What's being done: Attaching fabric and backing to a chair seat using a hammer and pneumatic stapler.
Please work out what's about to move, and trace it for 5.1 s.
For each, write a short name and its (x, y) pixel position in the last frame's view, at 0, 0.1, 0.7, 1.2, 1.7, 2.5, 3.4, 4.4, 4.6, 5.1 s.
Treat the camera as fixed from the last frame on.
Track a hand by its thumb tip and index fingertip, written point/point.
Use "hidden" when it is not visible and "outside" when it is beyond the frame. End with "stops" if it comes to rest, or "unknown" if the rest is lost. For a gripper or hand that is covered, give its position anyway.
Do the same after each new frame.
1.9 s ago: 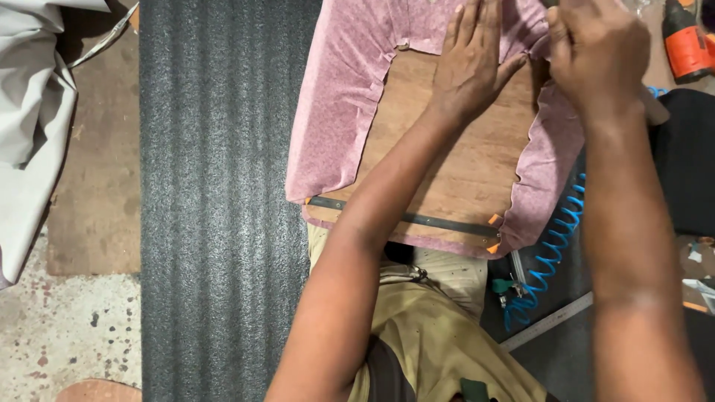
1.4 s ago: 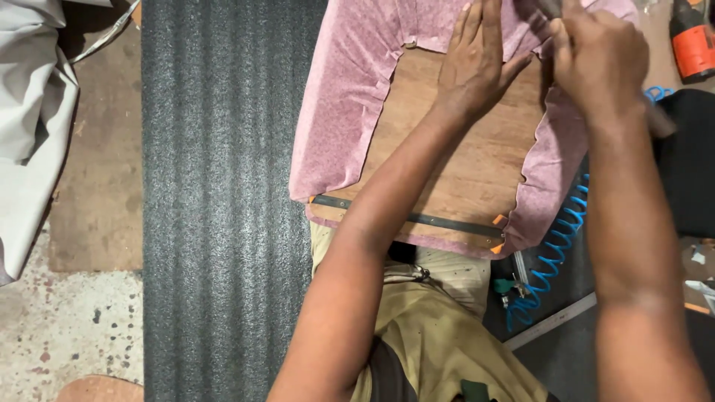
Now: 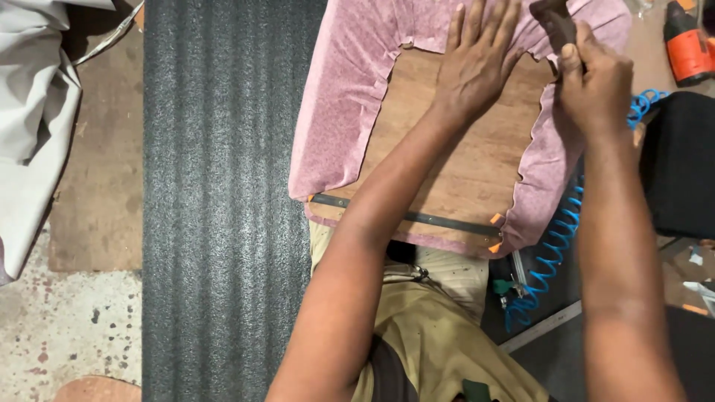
hammer: (579, 56) (576, 64) (575, 49) (586, 44) (582, 47) (581, 35) (545, 48) (564, 27) (538, 35) (562, 34)
left hand: (522, 50)/outside (521, 51)/outside (506, 64)/outside (506, 62)/outside (507, 63)/outside (505, 61)/outside (505, 60)/outside (499, 65)/outside stops
right hand: (572, 56)/(577, 31) (570, 56)/(578, 29) (532, 28)/(537, 8) (546, 24)/(553, 16) (551, 24)/outside (541, 12)/outside (537, 44)/(539, 15) (525, 11)/outside (520, 23)/outside (522, 7)/outside

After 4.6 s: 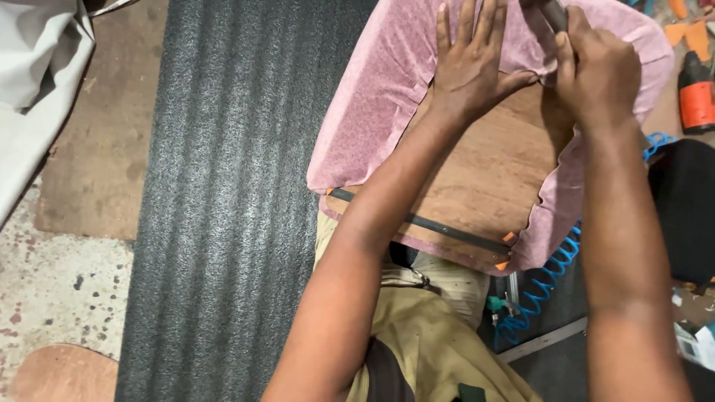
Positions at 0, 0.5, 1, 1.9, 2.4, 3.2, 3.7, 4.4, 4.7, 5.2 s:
hammer: (581, 54) (606, 55) (577, 50) (580, 46) (594, 31) (589, 36) (569, 39) (560, 53) (551, 54) (509, 46)
pink upholstered plywood chair seat: (489, 121) (490, 120) (488, 121) (492, 118) (489, 115) (488, 114) (489, 116) (486, 109) stops
left hand: (535, 78)/outside (534, 77)/outside (532, 75)/outside (527, 69)/outside (526, 67)/outside (523, 65)/outside (520, 62)/outside unknown
right hand: (564, 39)/(567, 10) (571, 23)/(569, 13) (560, 34)/(563, 5) (548, 20)/outside (557, 12)/(559, 4) (540, 6)/outside (553, 27)/outside (557, 55)/(563, 26) (547, 46)/(552, 16) (482, 22)/outside

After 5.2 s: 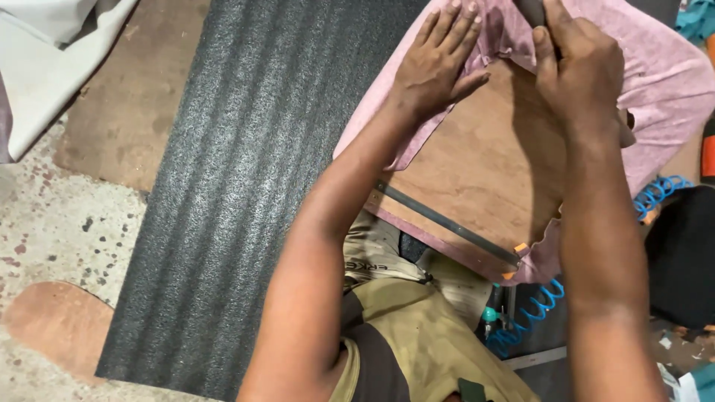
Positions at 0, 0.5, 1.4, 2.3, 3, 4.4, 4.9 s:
hammer: (567, 61) (559, 43) (541, 46) (536, 47) (522, 60) (523, 55) (532, 38)
pink upholstered plywood chair seat: (523, 121) (523, 107) (520, 103) (523, 98) (525, 96) (524, 92) (525, 85)
left hand: (488, 73)/(475, 19) (487, 65)/(467, 17) (481, 48)/outside (481, 45)/outside (461, 63)/(446, 23) (462, 61)/(445, 34) (463, 60)/(445, 27)
right hand: (547, 35)/(552, 1) (518, 34)/(515, 1) (519, 28)/outside (531, 43)/(538, 13) (499, 53)/(500, 23) (505, 48)/(501, 22) (511, 36)/(511, 11)

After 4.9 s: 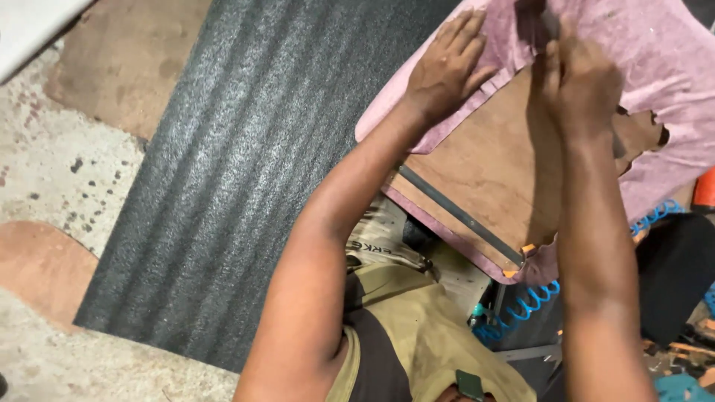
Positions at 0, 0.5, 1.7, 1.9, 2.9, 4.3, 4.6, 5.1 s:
hammer: (567, 67) (560, 66) (515, 109) (520, 101) (505, 105) (450, 129) (441, 127) (433, 135)
pink upholstered plywood chair seat: (550, 112) (544, 111) (549, 113) (551, 111) (542, 109) (528, 107) (522, 106) (520, 106)
left hand: (494, 75)/(484, 37) (492, 91)/(485, 21) (459, 108)/(453, 77) (460, 112)/(454, 72) (459, 109)/(459, 62) (419, 137)/(408, 96) (418, 137)/(411, 89) (413, 137)/(382, 86)
right hand: (548, 61)/(553, 36) (551, 55)/(561, 26) (517, 92)/(519, 72) (515, 95)/(516, 71) (511, 91)/(512, 69) (465, 113)/(460, 89) (463, 112)/(461, 90) (451, 123)/(443, 101)

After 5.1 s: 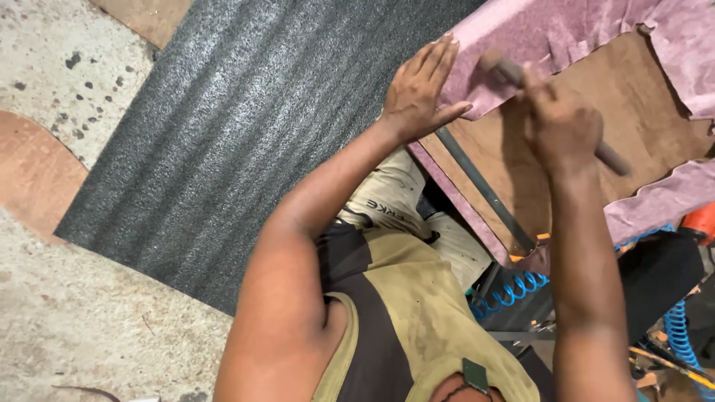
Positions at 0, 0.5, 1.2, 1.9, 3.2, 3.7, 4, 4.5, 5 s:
hammer: (550, 105) (538, 93) (551, 120) (550, 338) (478, 386) (478, 386) (478, 386) hidden hidden
pink upholstered plywood chair seat: (592, 96) (586, 92) (585, 93) (583, 121) (585, 133) (585, 133) (585, 133) (601, 155) outside
black backing fabric sheet: hidden hidden hidden hidden (543, 368) (569, 383) outside (641, 341) (550, 296)
left hand: (468, 107)/(451, 42) (455, 108)/(461, 65) (448, 120)/(452, 79) (387, 132)/(379, 82) unknown
right hand: (520, 100)/(521, 73) (530, 85)/(537, 62) (517, 110)/(524, 90) (518, 329)/(512, 336) (535, 332)/(547, 333) (539, 353)/(549, 352) (572, 360)/(580, 358) (552, 309)/(552, 306) (432, 270)/(439, 254)

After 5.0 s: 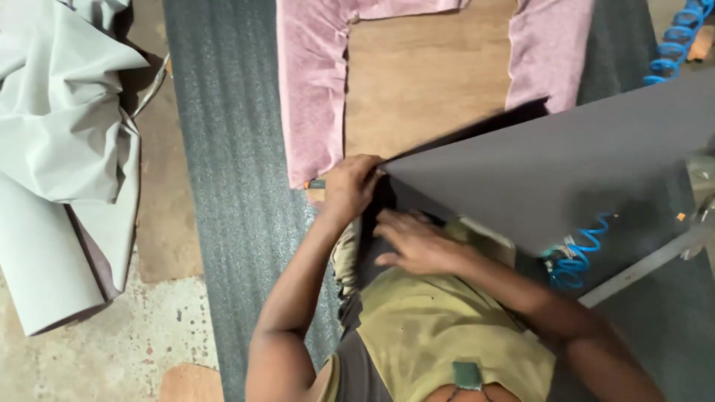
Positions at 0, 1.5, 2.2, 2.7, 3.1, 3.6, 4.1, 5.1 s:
black backing fabric sheet: (536, 173) (423, 128) (431, 97) (434, 106) (432, 128) (432, 93) (446, 78) hidden
left hand: (382, 175)/(379, 162) (279, 108)/(282, 119) (287, 9)/(281, 19) (292, 9)/outside (284, 16)/(281, 12) outside outside unknown
right hand: (384, 257)/(390, 238) (531, 186)/(532, 187) outside outside outside outside outside unknown

